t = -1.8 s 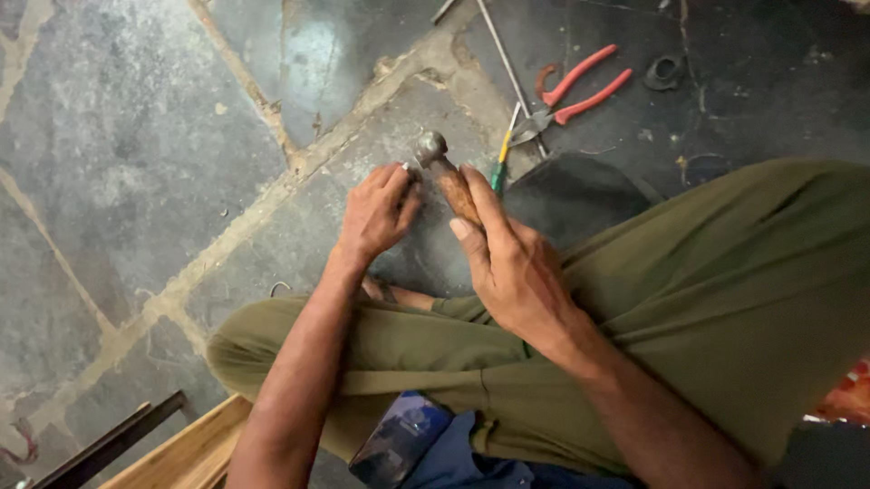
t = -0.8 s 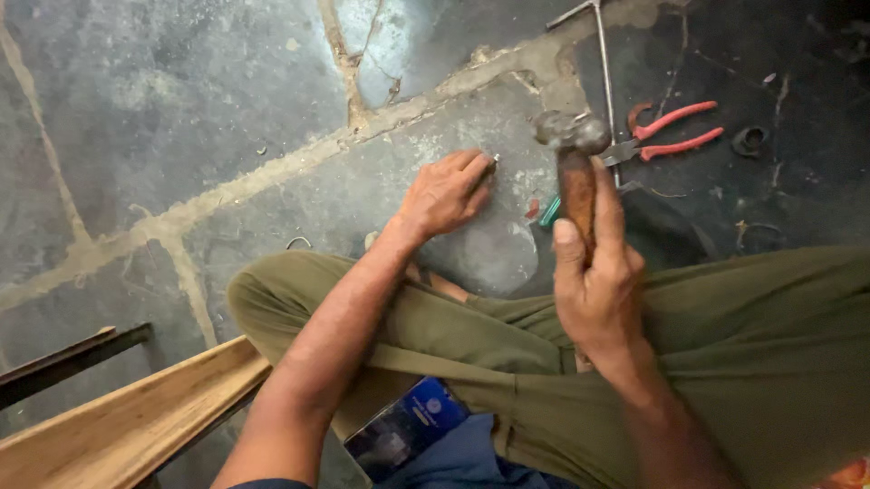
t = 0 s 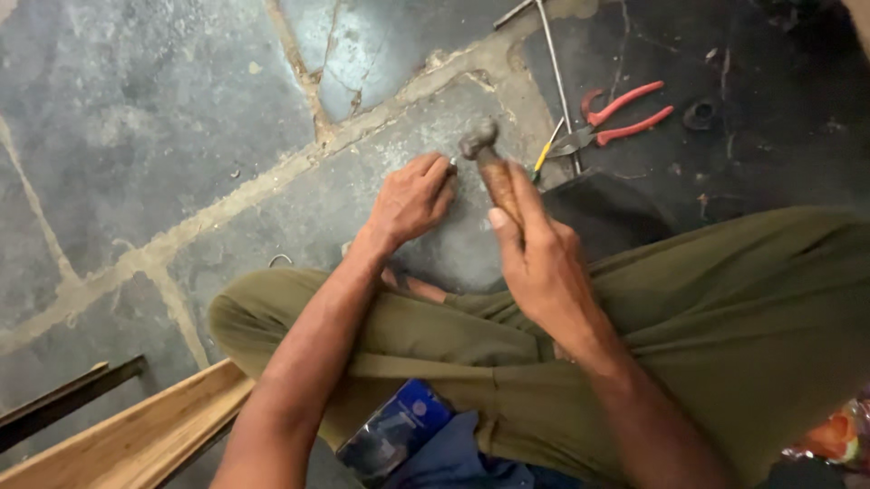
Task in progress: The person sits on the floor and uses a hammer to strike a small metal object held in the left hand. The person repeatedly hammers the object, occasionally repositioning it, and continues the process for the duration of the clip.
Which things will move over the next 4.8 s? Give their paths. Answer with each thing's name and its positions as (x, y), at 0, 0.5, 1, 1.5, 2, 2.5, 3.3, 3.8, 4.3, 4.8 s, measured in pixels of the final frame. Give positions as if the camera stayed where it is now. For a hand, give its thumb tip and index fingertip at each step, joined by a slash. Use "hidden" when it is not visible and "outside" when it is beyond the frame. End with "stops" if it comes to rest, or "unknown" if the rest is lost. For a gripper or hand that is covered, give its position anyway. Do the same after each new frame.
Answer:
ball-peen hammer with wooden handle: (499, 186) (525, 177) (496, 196) (514, 184) (528, 178) (540, 201) (542, 174) (623, 220) (554, 170) (504, 197)
thin metal rod: (451, 164) (425, 172) (447, 175) (453, 174) (427, 181) (445, 177) (427, 180) (444, 180) (431, 177) (439, 180)
left hand: (450, 186)/(448, 173) (438, 195)/(436, 183) (452, 198)/(449, 180) (456, 197)/(453, 182) (439, 196)/(439, 188) (451, 200)/(445, 187) (439, 200)/(437, 191) (452, 201)/(445, 190) stops
right hand: (495, 207)/(516, 152) (522, 210)/(545, 155) (490, 225)/(508, 154) (512, 210)/(535, 152) (523, 211)/(554, 150) (531, 238)/(568, 159) (539, 204)/(568, 143) (564, 237)/(592, 159) (548, 200)/(577, 139) (505, 221)/(525, 156)

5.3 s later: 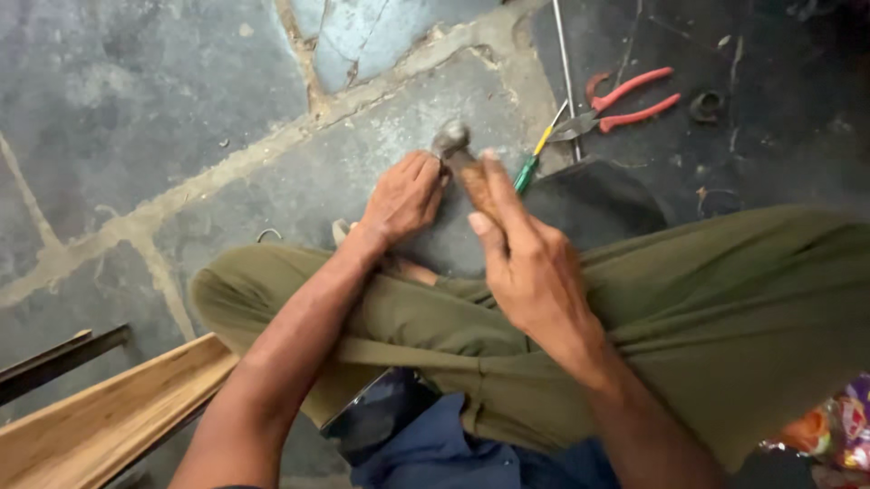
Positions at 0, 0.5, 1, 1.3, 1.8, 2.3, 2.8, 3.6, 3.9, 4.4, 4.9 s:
ball-peen hammer with wooden handle: (476, 186) (534, 164) (497, 172) (468, 174) (539, 157) (602, 208) (541, 157) (535, 156) (520, 164) (474, 163) (466, 172)
right hand: (483, 212)/(500, 153) (529, 192)/(556, 133) (496, 210)/(522, 133) (467, 206)/(477, 142) (536, 184)/(558, 129) (539, 233)/(597, 142) (536, 187)/(562, 129) (530, 189)/(555, 133) (516, 193)/(540, 134) (462, 194)/(475, 122) (467, 199)/(479, 139)

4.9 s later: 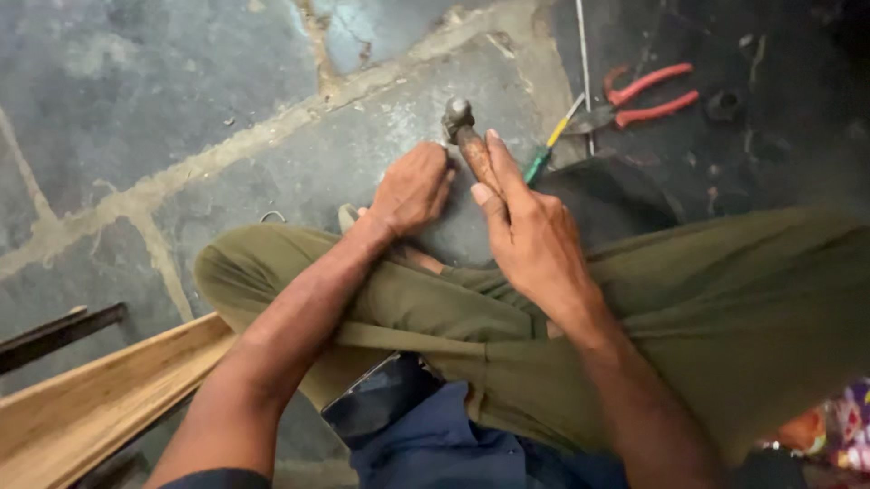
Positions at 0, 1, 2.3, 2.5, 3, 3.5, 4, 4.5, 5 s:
ball-peen hammer with wooden handle: (478, 162) (524, 155) (558, 147) (555, 147) (553, 149) (551, 150) (548, 149) (546, 162) (528, 188)
thin metal rod: (447, 151) (445, 151) (426, 153) (407, 152) (431, 140) (442, 155) (438, 154) (450, 167) (466, 166)
cylindrical metal rotor: hidden hidden (440, 196) (437, 194) (440, 184) (445, 197) (443, 187) (450, 190) (461, 185)
left hand: (453, 176)/(445, 164) (448, 178)/(445, 164) (446, 165)/(444, 156) (422, 160)/(427, 159) (438, 149)/(447, 145) (455, 171)/(452, 164) (450, 169)/(451, 162) (458, 185)/(454, 176) (466, 184)/(461, 176)
right hand: (478, 188)/(493, 128) (516, 200)/(552, 127) (551, 167)/(578, 107) (547, 166)/(573, 110) (544, 166)/(570, 108) (541, 169)/(569, 112) (539, 172)/(565, 114) (537, 189)/(565, 126) (520, 212)/(546, 147)

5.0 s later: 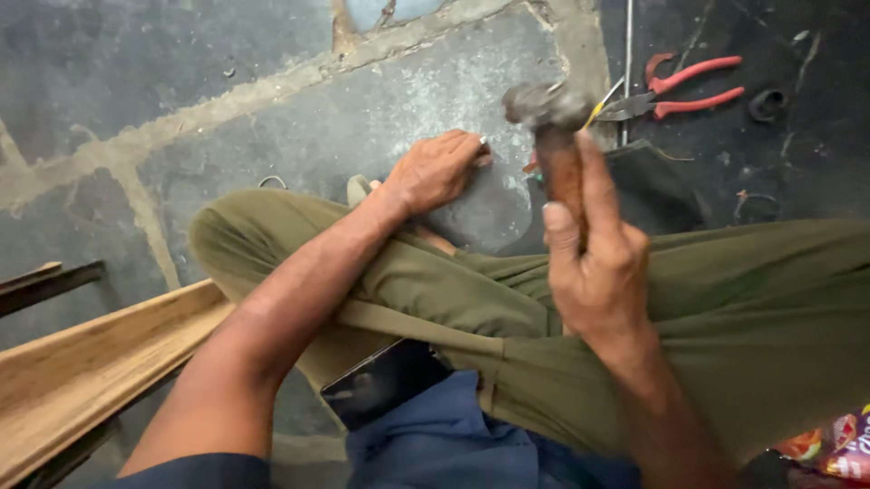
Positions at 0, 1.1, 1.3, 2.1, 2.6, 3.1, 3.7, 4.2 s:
ball-peen hammer with wooden handle: (561, 174) (624, 176) (571, 187) (520, 171) (700, 178) (695, 176) (607, 145) (550, 146)
right hand: (550, 199)/(587, 131) (600, 210)/(661, 130) (545, 206)/(600, 136) (519, 201)/(541, 137) (637, 201)/(744, 119) (628, 218)/(705, 123) (592, 176)/(642, 105) (556, 186)/(579, 128)

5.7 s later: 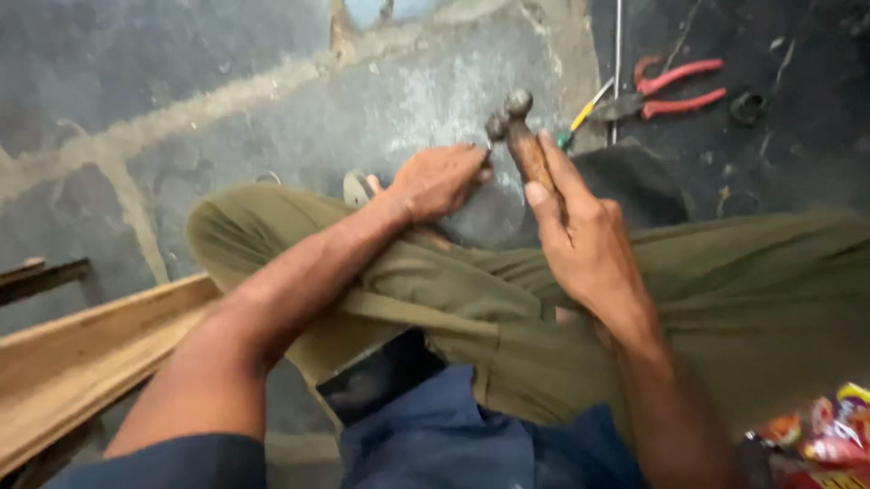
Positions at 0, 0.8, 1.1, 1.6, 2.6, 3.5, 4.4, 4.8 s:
ball-peen hammer with wooden handle: (531, 163) (590, 139) (535, 160) (591, 140) (529, 159) (561, 144) (521, 146) (511, 141)
thin metal rod: (487, 155) (487, 148) (481, 139) (470, 126) (480, 125) (466, 113) (472, 113) (465, 109)
cylindrical metal rotor: (480, 177) (480, 163) (477, 158) (466, 155) (470, 152) (464, 145) stops
left hand: (485, 178)/(478, 167) (485, 166)/(479, 156) (483, 158)/(479, 148) (478, 144)/(475, 137) (482, 144)/(482, 132) (475, 129)/(470, 123) (476, 128)/(471, 120) (475, 124)/(470, 116)
right hand: (538, 191)/(550, 141) (583, 165)/(616, 106) (546, 186)/(580, 120) (581, 161)/(608, 106) (528, 190)/(565, 130) (551, 164)/(580, 110) (515, 164)/(540, 118) (513, 153)/(545, 98)

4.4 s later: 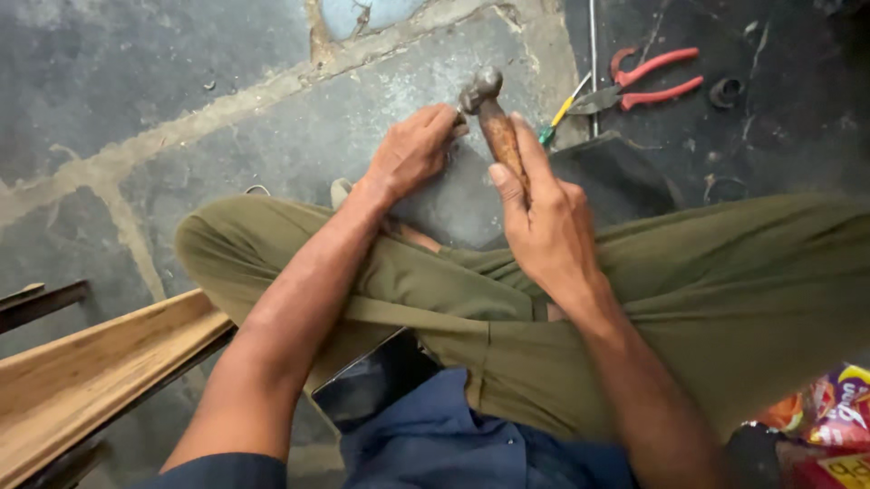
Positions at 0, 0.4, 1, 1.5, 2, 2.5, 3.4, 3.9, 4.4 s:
ball-peen hammer with wooden handle: (503, 145) (491, 140) (483, 158) (529, 135) (494, 156) (523, 146) (589, 153) (577, 151) (585, 163)
thin metal rod: (457, 115) (449, 112) (436, 98) (458, 127) (448, 120) (456, 114) (415, 76) (399, 101) (399, 101)
cylindrical metal rotor: (450, 147) (447, 145) (436, 148) (445, 145) hidden hidden (430, 136) (454, 133) (479, 127)
left hand: (461, 131)/(456, 122) (460, 126)/(455, 118) (436, 117)/(442, 105) (456, 134)/(453, 121) (452, 130)/(455, 117) (460, 123)/(457, 111) (425, 75)/(409, 80) (471, 157)/(453, 94) (505, 149)/(490, 89)
right hand: (498, 163)/(520, 116) (494, 152)/(521, 96) (480, 179)/(496, 132) (522, 158)/(542, 111) (496, 177)/(516, 123) (515, 184)/(552, 120) (591, 103)/(597, 76) (556, 138)/(605, 88) (563, 149)/(616, 100)

